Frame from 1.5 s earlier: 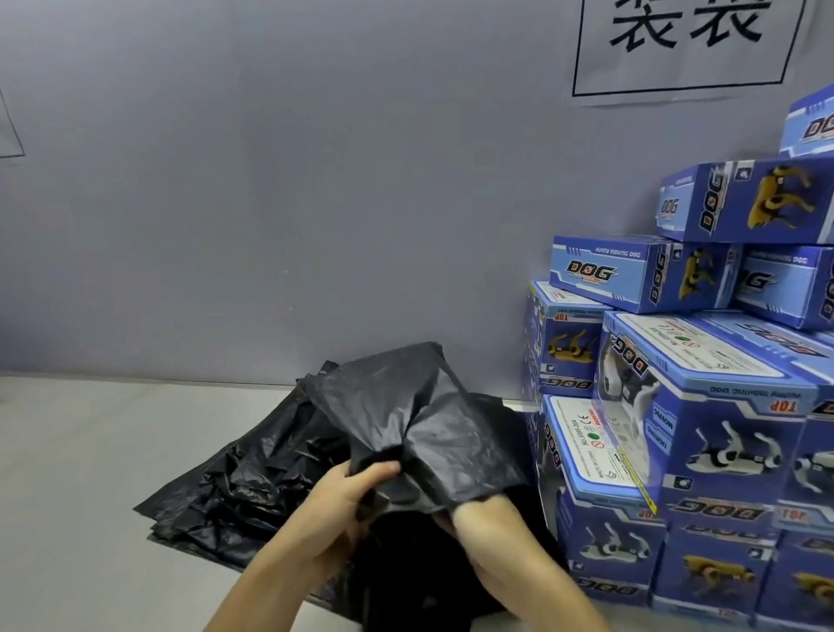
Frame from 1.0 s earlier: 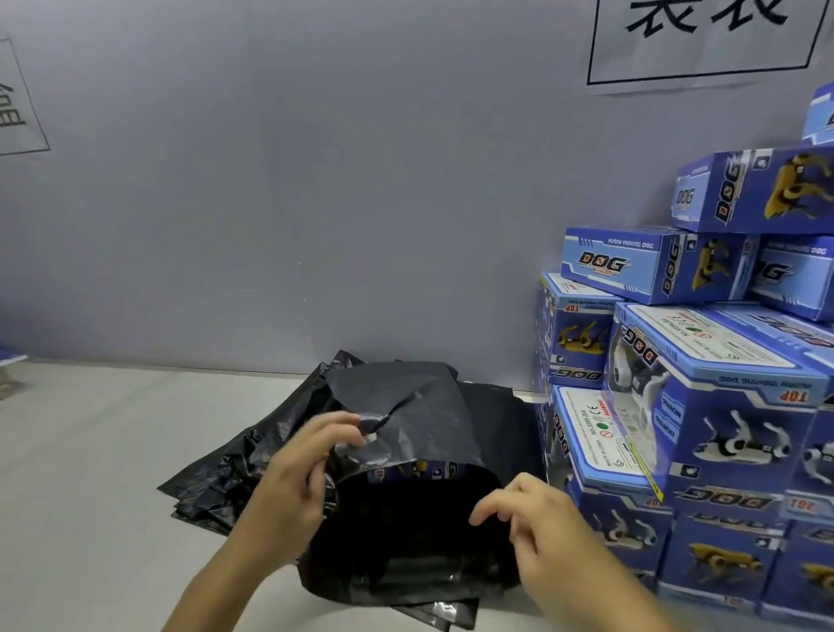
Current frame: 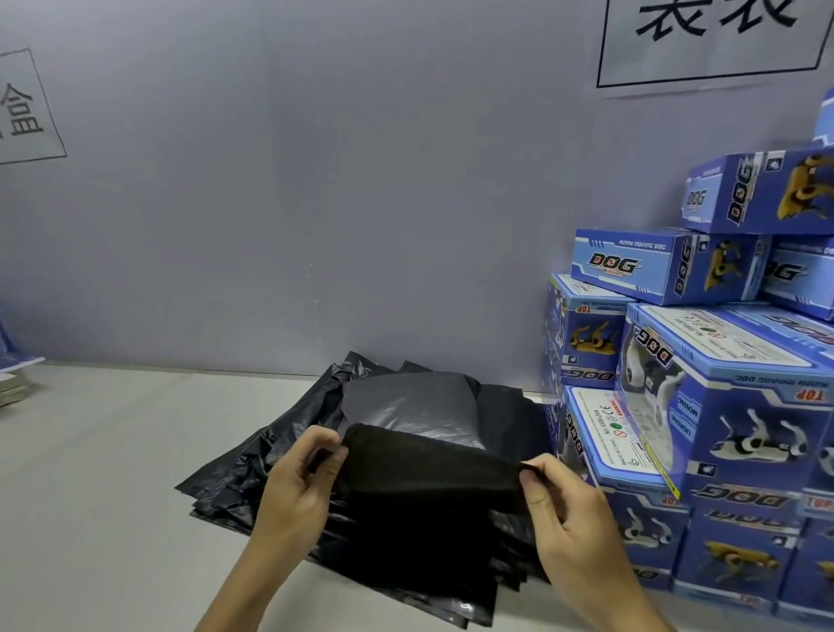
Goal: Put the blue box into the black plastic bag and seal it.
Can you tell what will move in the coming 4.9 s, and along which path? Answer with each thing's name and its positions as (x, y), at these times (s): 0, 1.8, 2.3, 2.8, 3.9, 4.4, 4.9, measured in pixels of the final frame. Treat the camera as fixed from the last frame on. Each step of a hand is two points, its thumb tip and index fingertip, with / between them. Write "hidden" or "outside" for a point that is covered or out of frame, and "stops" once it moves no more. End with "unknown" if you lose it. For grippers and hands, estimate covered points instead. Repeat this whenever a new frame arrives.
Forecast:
blue DOG toy box: (826, 120) (826, 120) (826, 120) (826, 120) hidden (502, 268) (413, 401)

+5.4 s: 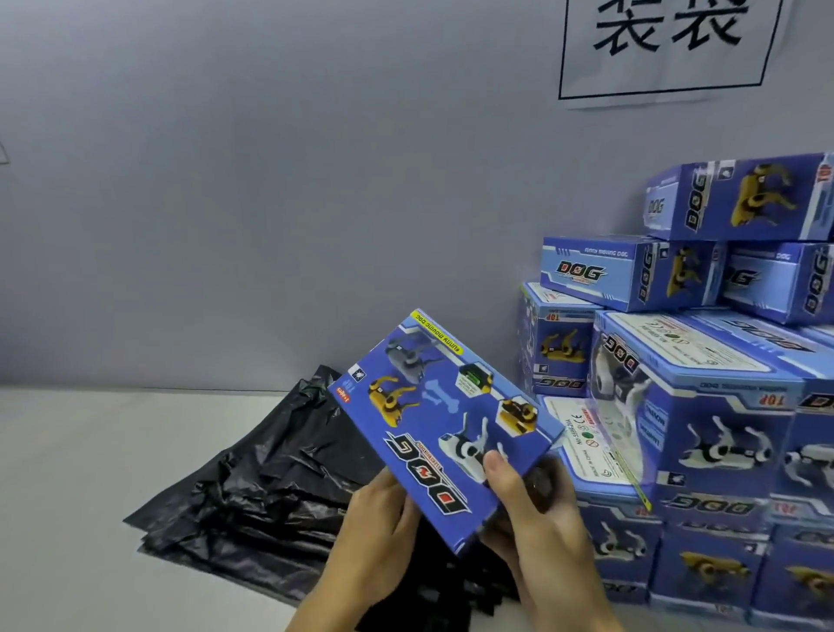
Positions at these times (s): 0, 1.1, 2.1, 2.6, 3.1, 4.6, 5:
blue DOG toy box: (446, 424) (506, 395) (445, 463) (426, 477) (414, 528) (434, 484) (443, 508)
black plastic bag: (378, 482) (360, 458) (323, 454) (315, 448) (330, 427) (352, 429) (376, 428)
left hand: (433, 480)/(451, 465) (415, 484)/(402, 461) (385, 509)/(381, 474) (344, 478)/(340, 480) (302, 440)/(309, 430) (393, 444)/(404, 441) (371, 422)/(371, 433)
right hand: (487, 479)/(501, 431) (546, 439)/(566, 411) (508, 457)/(466, 462) (510, 448)/(464, 461) (484, 483)/(465, 492) (412, 467)/(478, 482) (435, 473)/(450, 481)

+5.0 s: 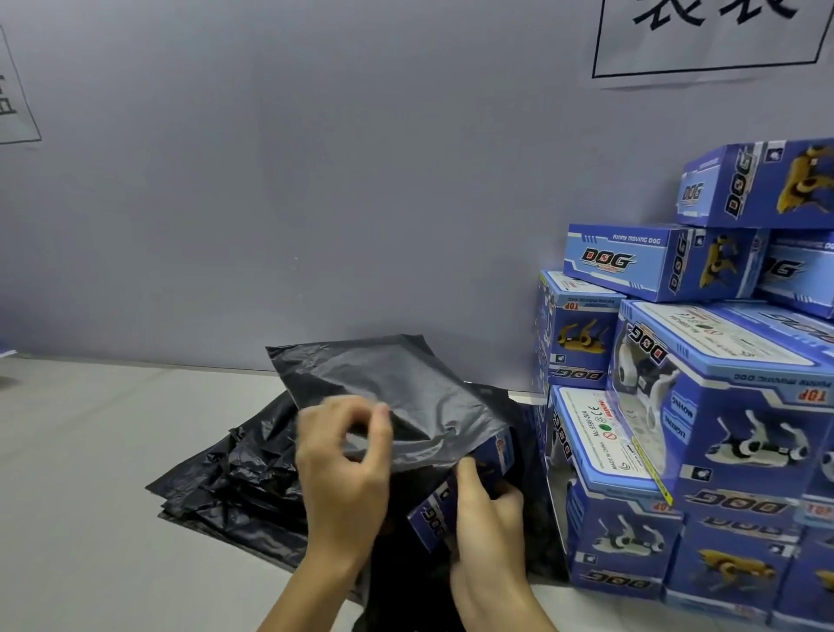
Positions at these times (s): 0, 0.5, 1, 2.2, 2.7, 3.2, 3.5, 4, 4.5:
black plastic bag: (391, 410) (451, 433) (429, 429) (392, 460) (381, 440) (374, 440) (377, 430) (404, 447) (385, 456)
left hand: (388, 402)/(387, 413) (413, 426)/(412, 431) (394, 421)/(376, 429) (323, 521)/(393, 513) (318, 414)/(324, 436) (280, 406)/(298, 429) (281, 418)/(280, 451) (300, 429)/(292, 471) (322, 449)/(315, 446)

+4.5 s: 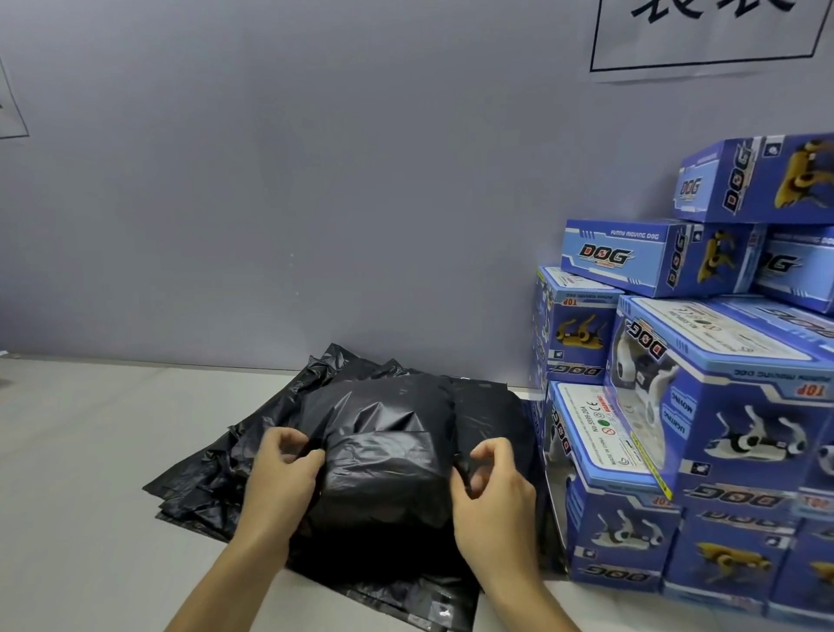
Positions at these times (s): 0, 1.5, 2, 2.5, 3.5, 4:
black plastic bag: (384, 453) (397, 371) hidden hidden hidden hidden
blue DOG toy box: (757, 179) (757, 179) (757, 179) (757, 179) (620, 170) (509, 162)
black plastic bag: hidden hidden (469, 402) (469, 402) (469, 402) (411, 452)
left hand: (321, 448)/(313, 444) (325, 435)/(350, 435) unknown
right hand: (452, 467)/(465, 466) (472, 321)/(472, 318) unknown

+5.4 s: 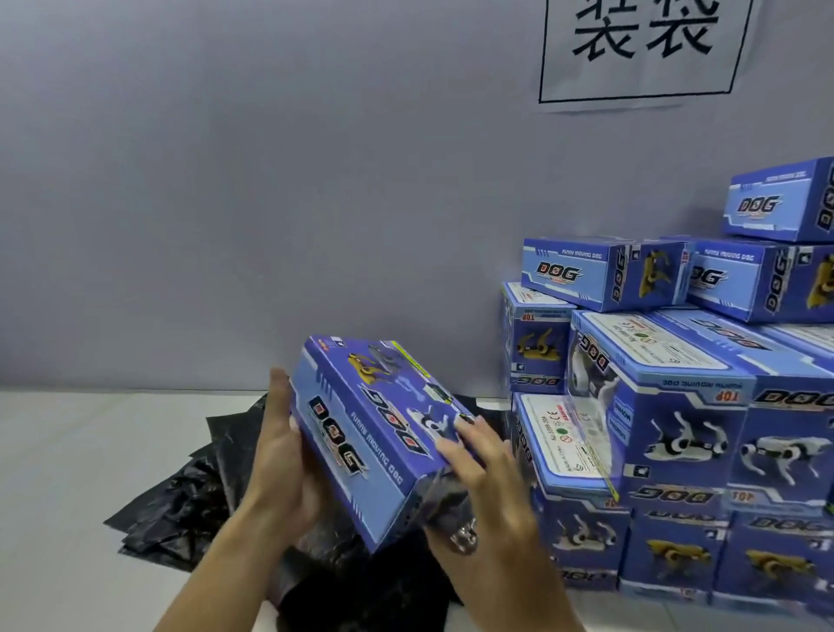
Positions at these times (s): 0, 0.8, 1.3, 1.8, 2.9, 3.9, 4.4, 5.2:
blue DOG toy box: (384, 437) (422, 433) (432, 433) (429, 475) (403, 504) hidden hidden hidden
black plastic bag: (326, 534) (326, 534) (311, 507) (294, 542) (281, 456) (355, 445) (349, 445) (339, 472)
left hand: (294, 372)/(363, 380) (323, 416)/(348, 411) (362, 586)/(376, 468) (325, 465)/(313, 466) (335, 445)/(336, 448) (414, 478)/(418, 474) (312, 415)/(267, 433) (307, 434)/(282, 414)
right hand: (417, 520)/(432, 441) (474, 449)/(482, 434) (467, 441)/(530, 403) (498, 441)/(474, 447) (453, 458)/(491, 444) (410, 488)/(396, 512) (401, 486)/(402, 469) (397, 490)/(384, 511)

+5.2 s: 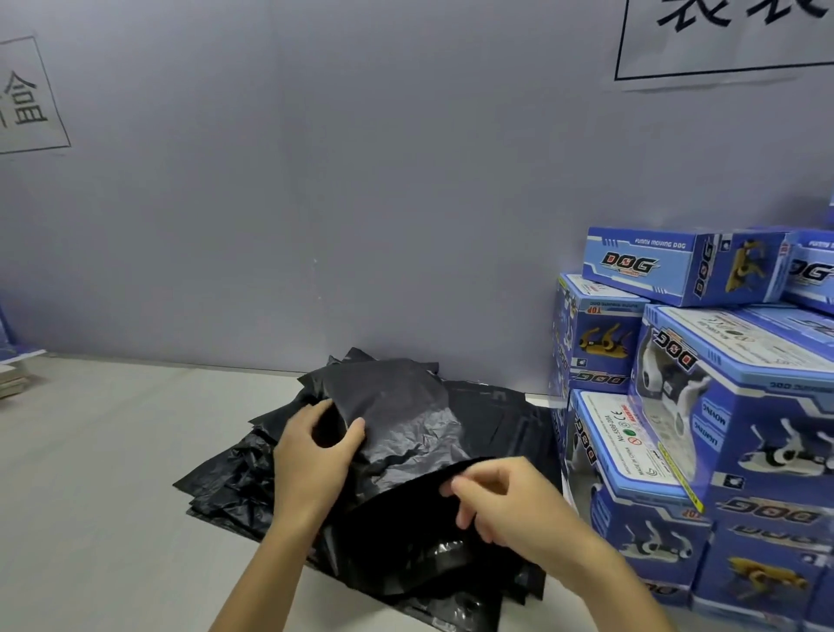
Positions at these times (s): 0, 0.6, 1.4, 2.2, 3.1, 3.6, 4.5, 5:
black plastic bag: (397, 456) (408, 461) (413, 456) (426, 419) (424, 434) (459, 427) hidden hidden
left hand: (362, 417)/(337, 395) (402, 478)/(410, 478) (319, 496)/(387, 490) (337, 406)/(341, 440) (360, 435)/(388, 429) (402, 429)/(423, 429) unknown
right hand: (453, 479)/(440, 499) (509, 470)/(492, 461) (540, 533)/(471, 504) (528, 433)/(517, 450) (493, 470)/(472, 465) (494, 431)/(514, 448) unknown

